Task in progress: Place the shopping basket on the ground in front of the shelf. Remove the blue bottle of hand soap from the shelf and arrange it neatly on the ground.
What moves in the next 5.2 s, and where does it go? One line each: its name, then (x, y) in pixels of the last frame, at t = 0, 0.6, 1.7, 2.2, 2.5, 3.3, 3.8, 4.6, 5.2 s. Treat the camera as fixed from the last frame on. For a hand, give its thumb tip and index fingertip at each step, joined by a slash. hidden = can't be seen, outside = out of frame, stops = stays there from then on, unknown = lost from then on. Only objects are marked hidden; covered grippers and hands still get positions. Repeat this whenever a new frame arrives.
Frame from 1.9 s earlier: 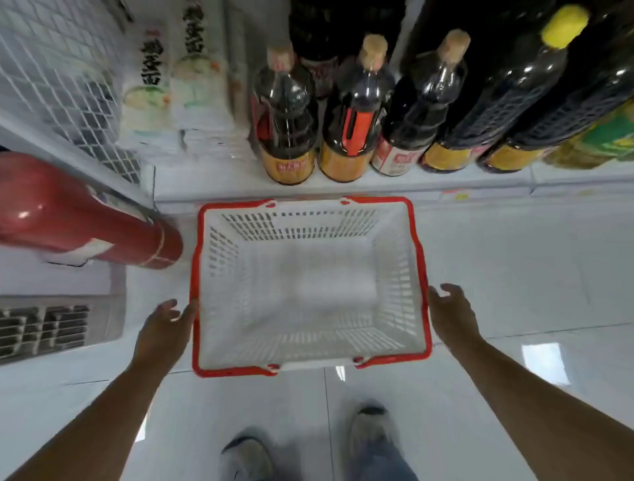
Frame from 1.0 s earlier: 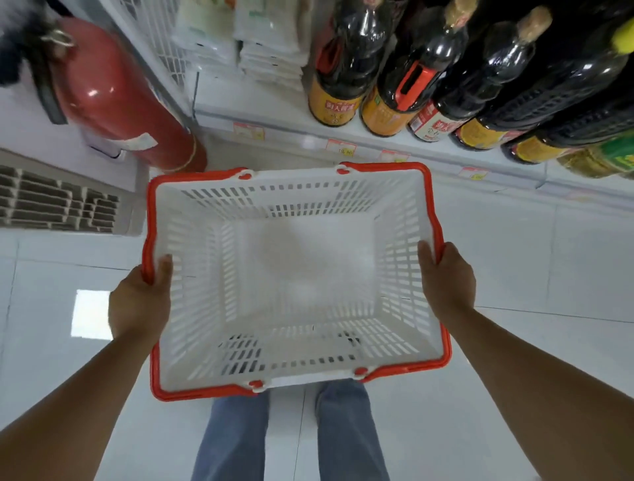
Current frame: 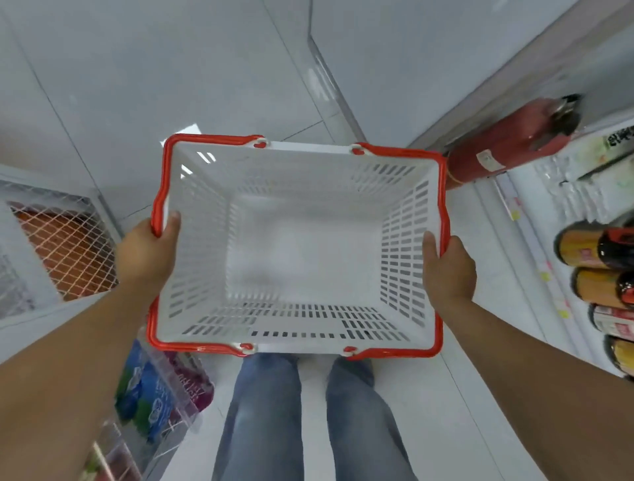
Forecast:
white shopping basket with red handles: (300, 248) (136, 52) outside outside outside outside outside outside outside
left hand: (176, 212)/(173, 242) outside outside outside outside outside outside outside outside
right hand: (429, 232)/(430, 253) (267, 10)/(287, 41) outside outside outside outside outside outside outside

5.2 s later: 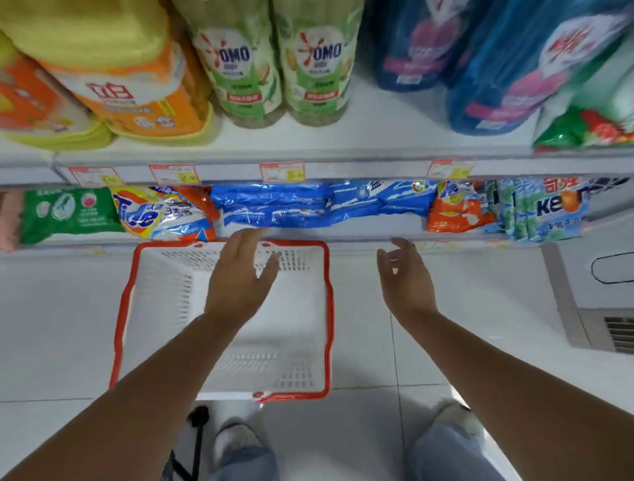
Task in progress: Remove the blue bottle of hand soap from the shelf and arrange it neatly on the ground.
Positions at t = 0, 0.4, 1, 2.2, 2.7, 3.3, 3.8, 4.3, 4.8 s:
blue pump soap bottle: (527, 65) (527, 65) (547, 48) (508, 130) (481, 225) (476, 236) (487, 233) (466, 253) (477, 251)
left hand: (275, 254)/(264, 230) (466, 167)/(444, 115) (496, 117)/(485, 36) (467, 186)/(454, 120) (440, 263)/(428, 184) (429, 267)/(424, 211) (448, 260)/(427, 216) (435, 285)/(427, 216) (431, 266)/(413, 198)
right hand: (382, 248)/(392, 235) (540, 149)/(542, 135) (526, 91)/(622, 5) (502, 147)/(509, 111) (523, 190)/(550, 132) (517, 203)/(542, 136) (508, 214)/(577, 134) (487, 233)/(527, 134) (526, 219)/(531, 148)

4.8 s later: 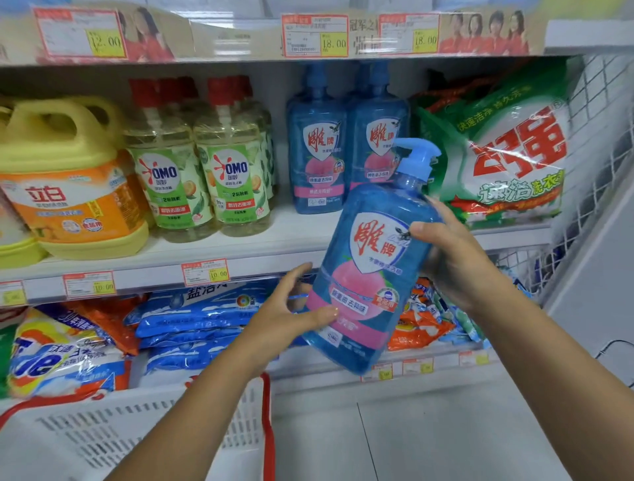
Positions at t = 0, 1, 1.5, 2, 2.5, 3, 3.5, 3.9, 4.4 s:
blue pump soap bottle: (373, 270) (399, 338) (462, 405) (494, 412) (485, 417) stops
blue pump soap bottle: (377, 137) (377, 137) (377, 137) (377, 137) (377, 137) (376, 142) (376, 145) (396, 146) (366, 247)
left hand: (348, 318)/(323, 266) (383, 402)/(363, 323) (407, 418)/(401, 376) (401, 405)/(399, 364) (379, 243)/(378, 206) (361, 238)/(350, 212) (361, 238)/(349, 212) (368, 201)/(334, 176) (356, 321)/(342, 257)
right hand: (404, 231)/(395, 198) (418, 346)/(406, 301) (462, 414)/(460, 371) (498, 428)/(496, 389) (458, 212)/(451, 207) (362, 176)/(394, 146) (362, 173)/(396, 151) (387, 159)/(386, 166) (376, 219)/(402, 202)

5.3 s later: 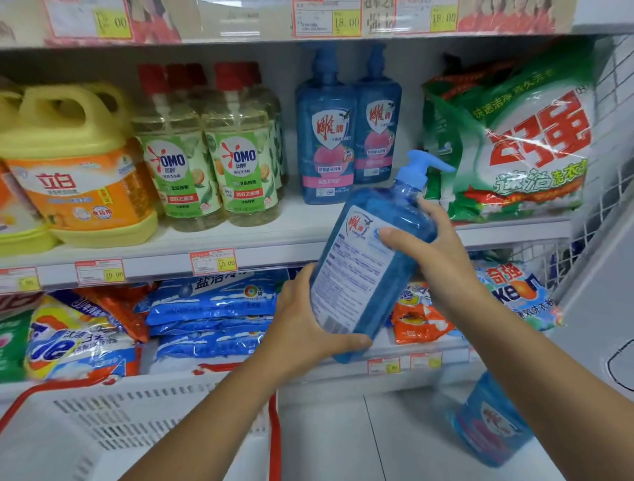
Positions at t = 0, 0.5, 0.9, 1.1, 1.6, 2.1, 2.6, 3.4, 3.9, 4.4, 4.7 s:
blue pump soap bottle: (371, 266) (362, 270) (364, 265) (371, 252) (372, 264) (375, 308) (386, 344) (436, 414) (442, 406) stops
left hand: (371, 342)/(325, 263) (356, 326)/(320, 275) (353, 328)/(336, 275) (374, 326)/(334, 256) (372, 339)/(337, 267) (364, 384)/(349, 312) (376, 410)/(368, 350) (319, 412)/(320, 384) (348, 293)/(349, 268) (326, 241)/(309, 233) (325, 241)/(308, 232)
right hand: (380, 231)/(406, 198) (379, 241)/(388, 196) (400, 237)/(399, 186) (377, 223)/(391, 187) (403, 244)/(384, 202) (392, 313)/(373, 239) (397, 348)/(385, 291) (429, 427)/(448, 382) (440, 295)/(436, 287) (319, 165)/(351, 136) (307, 160)/(349, 132)

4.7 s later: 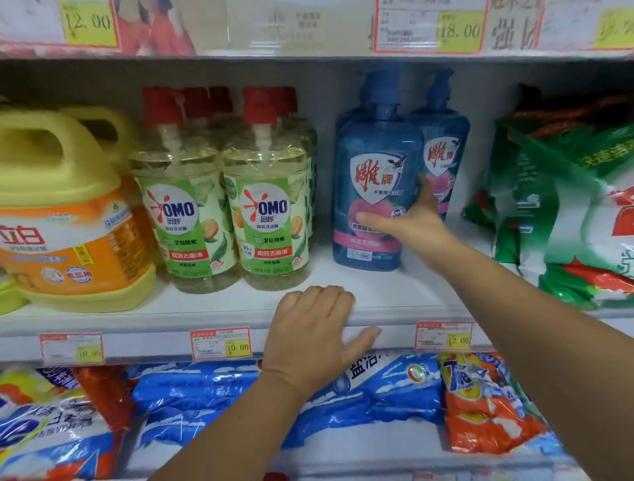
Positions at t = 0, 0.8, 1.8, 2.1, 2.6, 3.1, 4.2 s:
blue pump soap bottle: (375, 186) (504, 387) hidden hidden hidden hidden outside
left hand: (371, 323)/(346, 305) (416, 406)/(383, 309) outside/(385, 337) outside/(432, 428) outside/(448, 413) outside/(392, 347) outside
right hand: (351, 211)/(403, 175) (427, 357)/(418, 301) (593, 353)/(566, 253) (621, 419)/(532, 259) outside/(520, 253) outside/(514, 274) outside

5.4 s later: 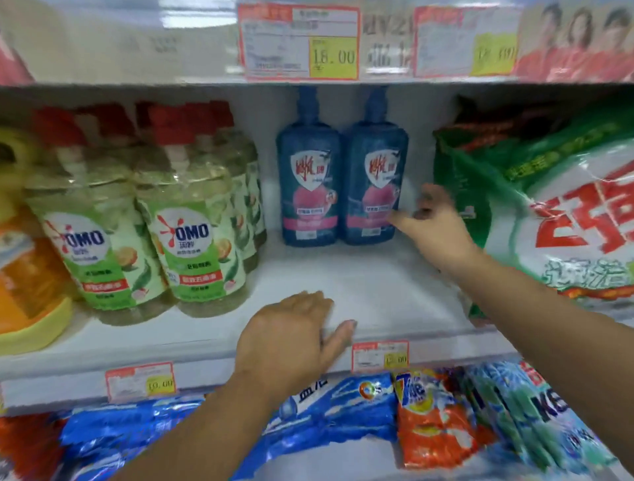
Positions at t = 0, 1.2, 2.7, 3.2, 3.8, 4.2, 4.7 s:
blue pump soap bottle: (374, 178) (379, 209) (370, 284) (362, 294) (381, 296) (390, 313) (365, 302)
left hand: (345, 323)/(324, 316) (360, 316)/(327, 251) outside/(303, 382) outside/(299, 412) outside/(337, 403) outside outside/(307, 376)
right hand: (386, 211)/(412, 186) (353, 224)/(382, 202) (368, 376)/(438, 264) (393, 394)/(437, 260) (398, 397)/(442, 255) (469, 431)/(402, 281) (367, 433)/(430, 264)

